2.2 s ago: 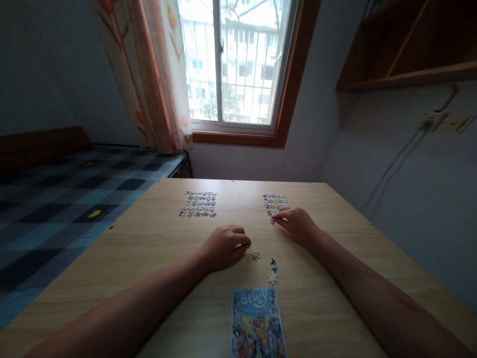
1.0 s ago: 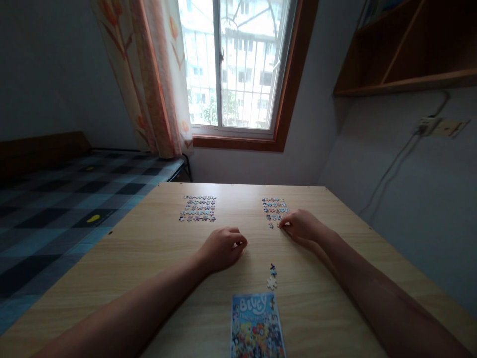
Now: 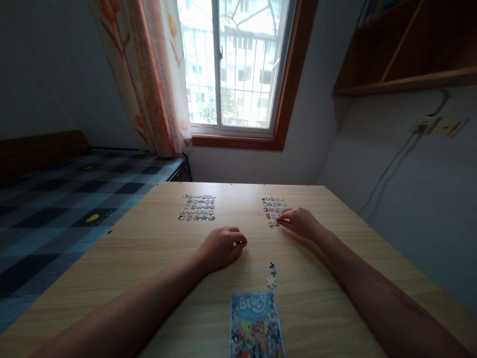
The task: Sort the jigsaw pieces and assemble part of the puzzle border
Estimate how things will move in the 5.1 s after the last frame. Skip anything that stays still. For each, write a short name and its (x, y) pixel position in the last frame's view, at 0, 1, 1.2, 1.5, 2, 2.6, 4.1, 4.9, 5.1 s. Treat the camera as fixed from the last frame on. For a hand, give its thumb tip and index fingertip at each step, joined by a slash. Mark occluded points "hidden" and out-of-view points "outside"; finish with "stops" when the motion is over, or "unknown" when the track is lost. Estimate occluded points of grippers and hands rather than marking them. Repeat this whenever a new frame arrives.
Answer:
dark blue jigsaw piece: (272, 268) (294, 231) (291, 229) (287, 228) (283, 224) hidden (282, 225) stops
white-backed jigsaw piece: (271, 282) (271, 282) (271, 282) (271, 282) (271, 282) (271, 282) (271, 282) (292, 261) (293, 258)
right hand: (279, 222)/(277, 224) (294, 232)/(297, 230) (292, 227)/(290, 228) (289, 228)/(287, 228) (286, 225)/(282, 225) (279, 235)/(282, 236) (296, 252)/(289, 251) (298, 264)/(290, 260) (298, 261)/(293, 259)

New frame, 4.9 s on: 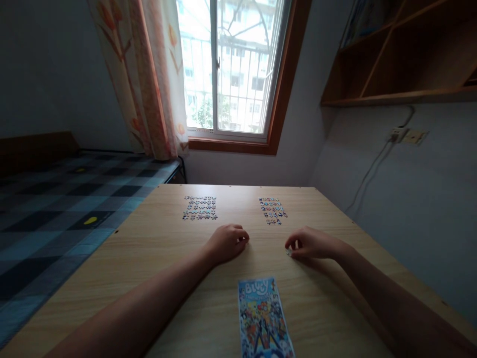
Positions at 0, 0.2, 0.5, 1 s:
white-backed jigsaw piece: (289, 252) (290, 249) (291, 227) (285, 222)
right hand: (294, 255)/(287, 252) (294, 252)/(289, 251) (291, 227)/(289, 227) (292, 223)/(286, 221)

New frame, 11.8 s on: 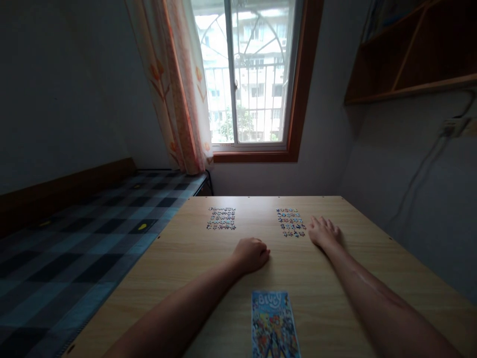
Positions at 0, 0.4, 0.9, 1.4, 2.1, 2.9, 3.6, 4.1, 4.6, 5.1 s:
left hand: (267, 253)/(262, 258) (266, 256)/(261, 261) (259, 237)/(257, 230) (249, 217)/(236, 207) (269, 239)/(266, 239) (270, 243)/(273, 246) (268, 244)/(272, 245) (265, 245)/(270, 246) stops
right hand: (312, 223)/(313, 217) (311, 219)/(313, 214) (310, 219)/(313, 214) (310, 218)/(312, 213) (310, 218)/(312, 213) (313, 221)/(313, 214) (287, 228)/(279, 226) (275, 238)/(268, 236) stops

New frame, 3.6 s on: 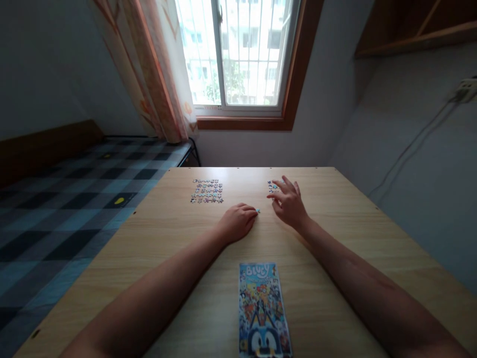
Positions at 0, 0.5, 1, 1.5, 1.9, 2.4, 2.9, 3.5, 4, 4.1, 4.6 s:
right hand: (276, 201)/(268, 199) (264, 212)/(256, 210) stops

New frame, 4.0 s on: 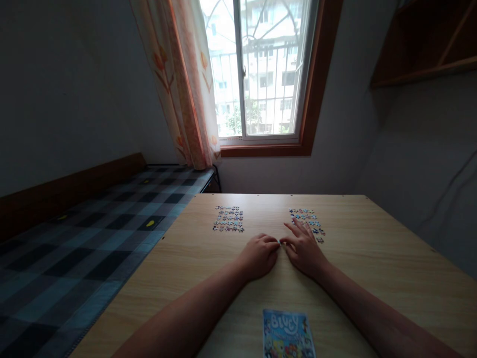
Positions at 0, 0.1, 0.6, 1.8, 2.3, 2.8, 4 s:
left hand: (276, 254)/(283, 250) (276, 254)/(284, 251) (276, 254)/(283, 251) (275, 254)/(282, 251) (276, 254)/(281, 254) (274, 253)/(277, 256) (262, 251)/(267, 255)

